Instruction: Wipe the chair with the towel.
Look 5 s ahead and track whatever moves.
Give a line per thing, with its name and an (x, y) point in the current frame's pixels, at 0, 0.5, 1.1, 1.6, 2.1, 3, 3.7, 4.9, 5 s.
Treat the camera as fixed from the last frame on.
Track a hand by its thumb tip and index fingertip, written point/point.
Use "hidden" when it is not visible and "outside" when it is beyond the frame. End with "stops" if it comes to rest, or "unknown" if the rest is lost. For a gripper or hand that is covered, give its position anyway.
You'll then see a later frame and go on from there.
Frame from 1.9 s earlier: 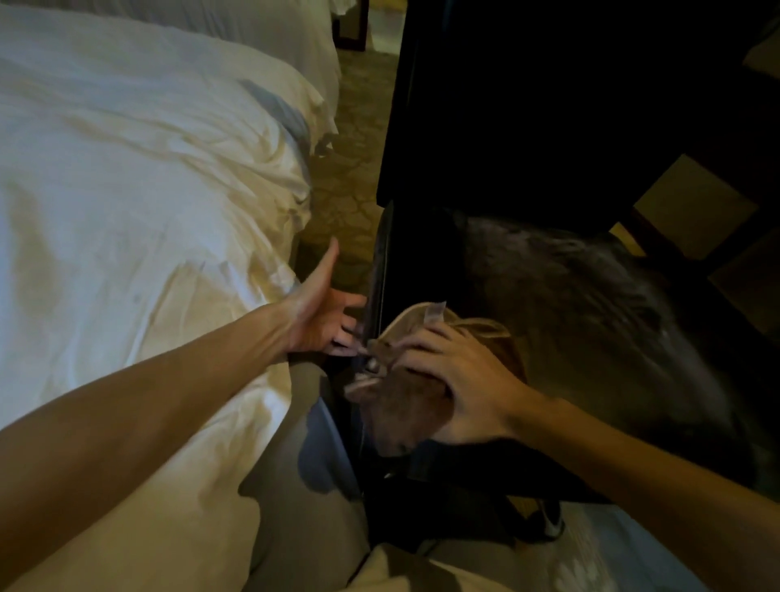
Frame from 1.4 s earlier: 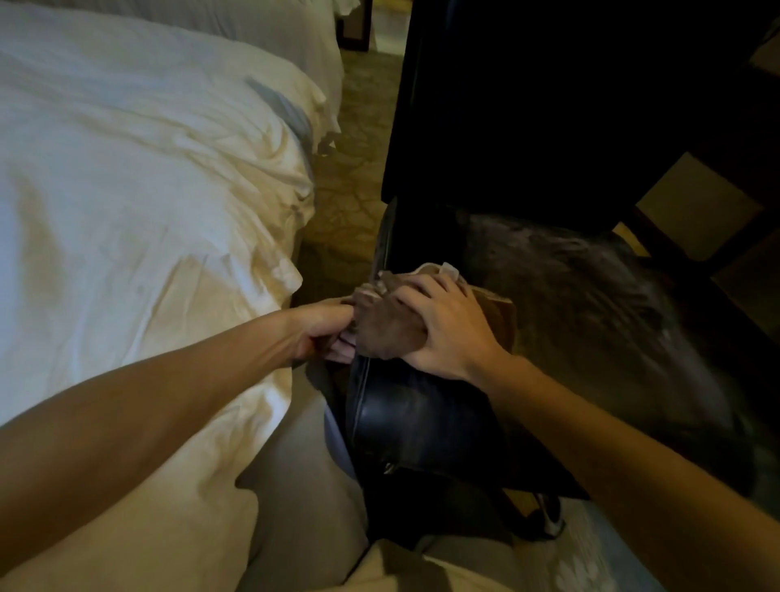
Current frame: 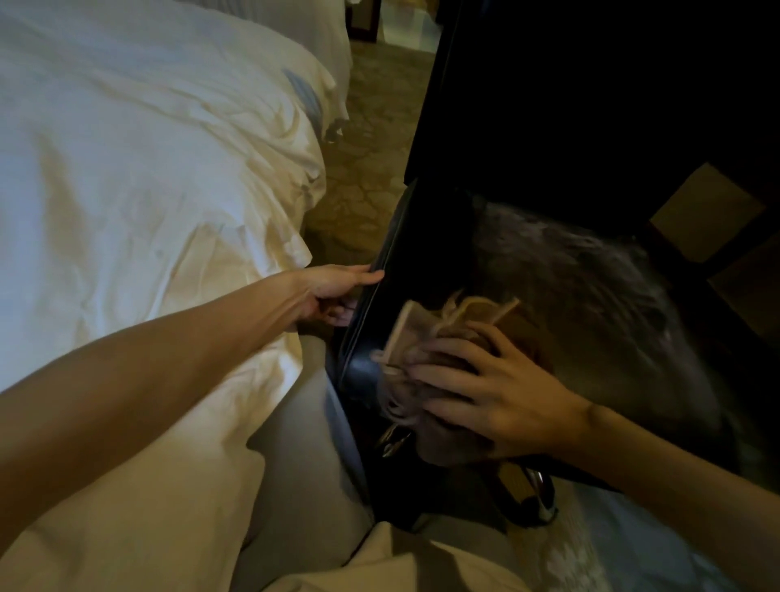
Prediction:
brown towel: (448, 372) (490, 396) (442, 381) (538, 278) (518, 171) (488, 261) (490, 202) (492, 276) (478, 297)
black leather swivel chair: (536, 269) (541, 268) (546, 270) (548, 253) (531, 231) (529, 222) (522, 225) (535, 252) (534, 255)
left hand: (382, 276)/(385, 275) (386, 277)/(387, 276) (386, 280)/(393, 280) (404, 257)/(397, 233) (450, 214)/(443, 188) (427, 208)/(436, 188) (429, 196)/(435, 189) (431, 241)/(446, 229) (430, 242)/(446, 231)
right hand: (446, 433)/(421, 398) (474, 459)/(468, 458) (432, 446)/(420, 428) (530, 316)/(533, 271) (515, 189)/(524, 163) (482, 279)/(468, 252) (483, 218)/(497, 189) (482, 294)/(485, 260) (471, 314)/(469, 281)

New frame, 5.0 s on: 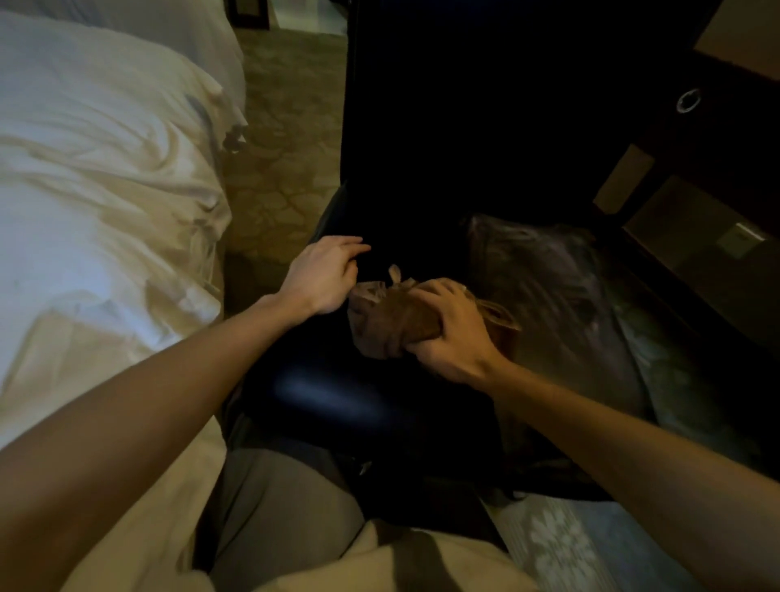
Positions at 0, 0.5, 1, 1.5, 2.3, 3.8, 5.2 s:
brown towel: (408, 320) (457, 238) (399, 384) (485, 408) (545, 199) (490, 180) (496, 302)
black leather swivel chair: (457, 262) (458, 273) (460, 270) (457, 272) (476, 234) (470, 236) (475, 257)
left hand: (351, 262)/(366, 245) (352, 267)/(363, 248) (347, 275)/(358, 254) (355, 275)/(360, 258) (436, 231)/(431, 207) (408, 223)/(410, 202) (429, 287)/(437, 287)
right hand: (403, 344)/(397, 301) (459, 264)/(460, 224) (362, 441)/(366, 381) (464, 443)/(465, 393) (543, 209)/(565, 163) (487, 198)/(499, 157) (487, 337)/(488, 291)

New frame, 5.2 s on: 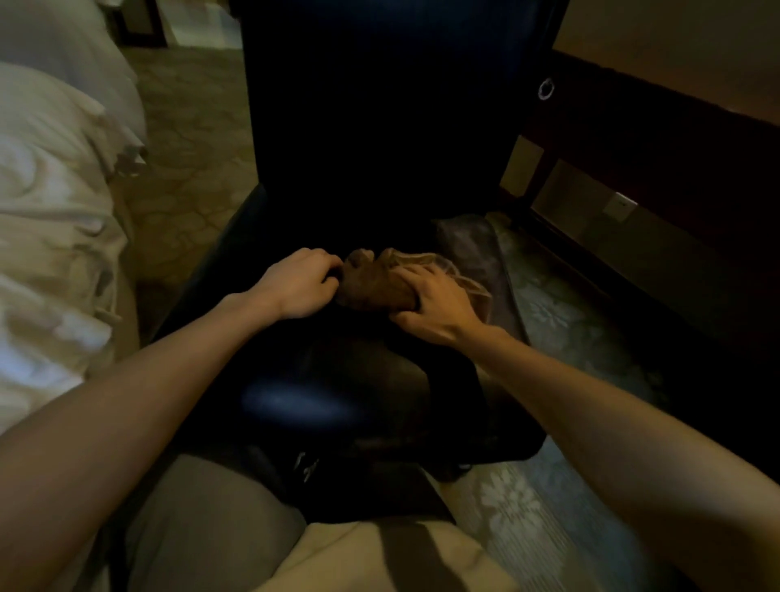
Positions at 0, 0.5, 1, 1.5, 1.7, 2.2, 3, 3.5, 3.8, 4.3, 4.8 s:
brown towel: (396, 283) (401, 422) (337, 387) (412, 421) (329, 421) (454, 395) (456, 198) (428, 212) (438, 249) (464, 257) (467, 219)
black leather swivel chair: (372, 244) (368, 273) (376, 269) (370, 263) (374, 264) (362, 265) (386, 219) (378, 233) (381, 234) (394, 239) (398, 228)
left hand: (332, 279)/(342, 278) (337, 294)/(348, 295) (331, 284)/(339, 278) (329, 283)/(340, 277) (326, 288)/(338, 281) (325, 291)/(338, 285) (386, 223)/(387, 219) (395, 242)/(381, 224) (393, 252)/(388, 223) (404, 250)/(414, 245) (428, 228)/(429, 203)
right hand: (391, 317)/(389, 275) (421, 493)/(390, 463) (371, 426)/(327, 392) (420, 463)/(409, 458) (344, 457)/(326, 449) (454, 437)/(442, 408) (466, 211)/(469, 165) (433, 209)/(436, 212) (445, 259)/(440, 243) (474, 264)/(464, 237) (471, 229)/(476, 207)

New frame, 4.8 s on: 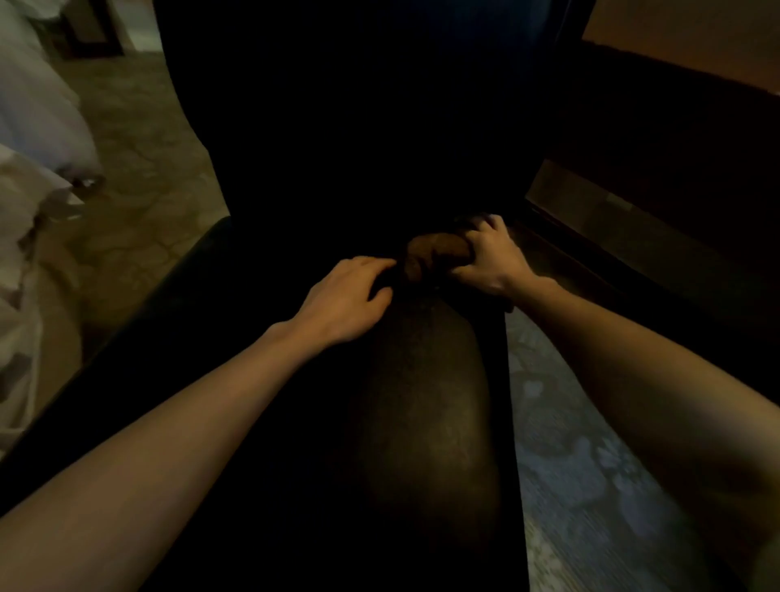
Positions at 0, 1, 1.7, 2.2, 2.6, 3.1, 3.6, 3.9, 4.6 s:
brown towel: (444, 256) (440, 411) outside outside outside (426, 563) (532, 433) (523, 432) (422, 457)
black leather swivel chair: (353, 287) (348, 354) (331, 493) (345, 411) (333, 399) (322, 380) (344, 376) (340, 389) (250, 409)
left hand: (390, 284)/(390, 248) (390, 459)/(431, 398) outside (182, 478)/(217, 466) (196, 459)/(228, 452) (262, 484)/(287, 464) (262, 500)/(247, 412) (146, 507)/(92, 485) (60, 586)/outside
right hand: (448, 270)/(453, 238) (439, 449)/(437, 387) outside outside outside outside/(400, 546) (520, 480)/(524, 421) (516, 468)/(532, 413) (415, 513)/(433, 439)

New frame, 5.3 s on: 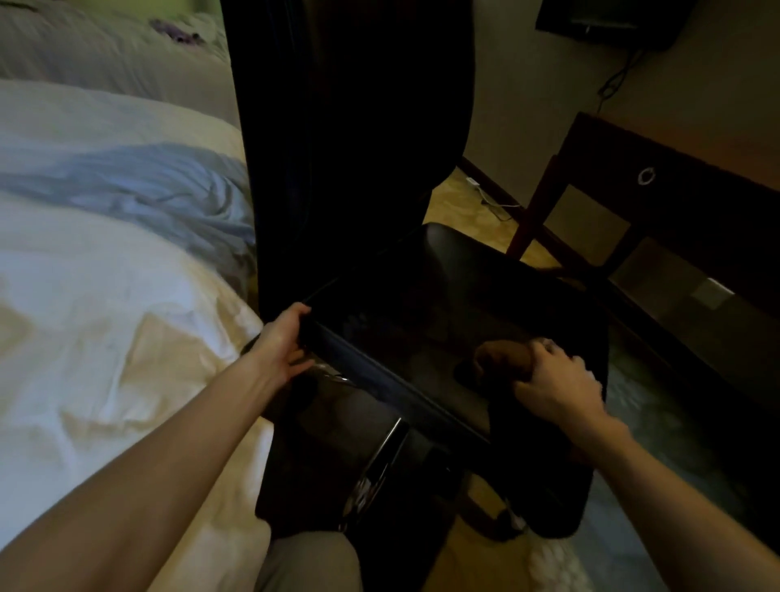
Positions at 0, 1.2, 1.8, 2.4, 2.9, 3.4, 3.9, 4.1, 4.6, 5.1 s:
brown towel: (509, 363) (354, 295) (345, 361) (340, 356) (398, 385) (336, 357) (418, 392) (367, 381) (522, 451) (474, 415)
black leather swivel chair: (408, 299) (389, 280) (409, 305) (407, 303) (401, 307) (406, 298) (410, 304) (413, 307) (418, 312) (422, 306)
left hand: (311, 311)/(305, 321) (304, 301)/(334, 318) (304, 295)/(326, 330) (302, 309)/(329, 332) (303, 310)/(327, 342) (300, 314)/(316, 335) (297, 330)/(339, 356) (294, 328)/(354, 354) (307, 330)/(352, 371) (334, 340)/(357, 365)
right hand: (515, 386)/(526, 357) (334, 304)/(336, 293) (325, 391)/(318, 379) (311, 378)/(302, 363) (376, 409)/(360, 400) (304, 382)/(303, 370) (401, 428)/(382, 411) (345, 408)/(335, 394) (511, 490)/(488, 470) (456, 444)/(444, 435)

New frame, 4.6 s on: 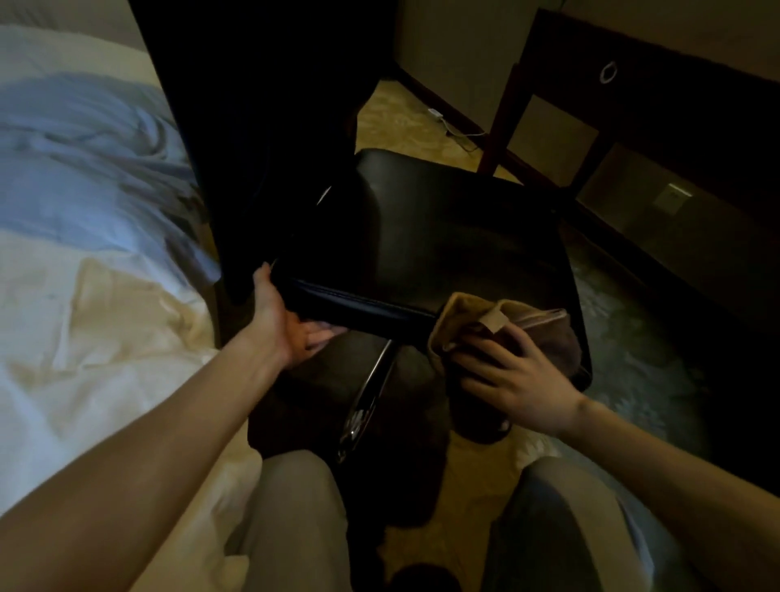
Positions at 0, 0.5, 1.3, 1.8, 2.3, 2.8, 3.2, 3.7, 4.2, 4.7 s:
brown towel: (497, 352) (449, 324) (558, 380) (506, 379) (556, 412) (541, 428) (624, 389) (421, 447) (612, 371) (467, 417)
black leather swivel chair: (384, 232) (388, 226) (402, 237) (404, 236) (396, 236) (396, 232) (409, 242) (427, 250) (433, 239) (440, 238)
left hand: (270, 262)/(325, 302) (301, 272)/(330, 295) (377, 296)/(386, 315) (407, 328)/(433, 362) (398, 312)/(437, 342) (388, 308)/(421, 333) (350, 308)/(375, 330) (413, 358)/(407, 372) (330, 330)/(327, 339) (348, 317)/(342, 344)
right hand: (490, 387)/(468, 373) (435, 353)/(423, 348) (545, 410)/(534, 406) (504, 406)/(480, 389) (551, 413)/(543, 391) (527, 447)/(522, 440) (643, 404)/(646, 392) (475, 405)/(425, 397) (632, 360)/(598, 354) (527, 404)/(494, 387)

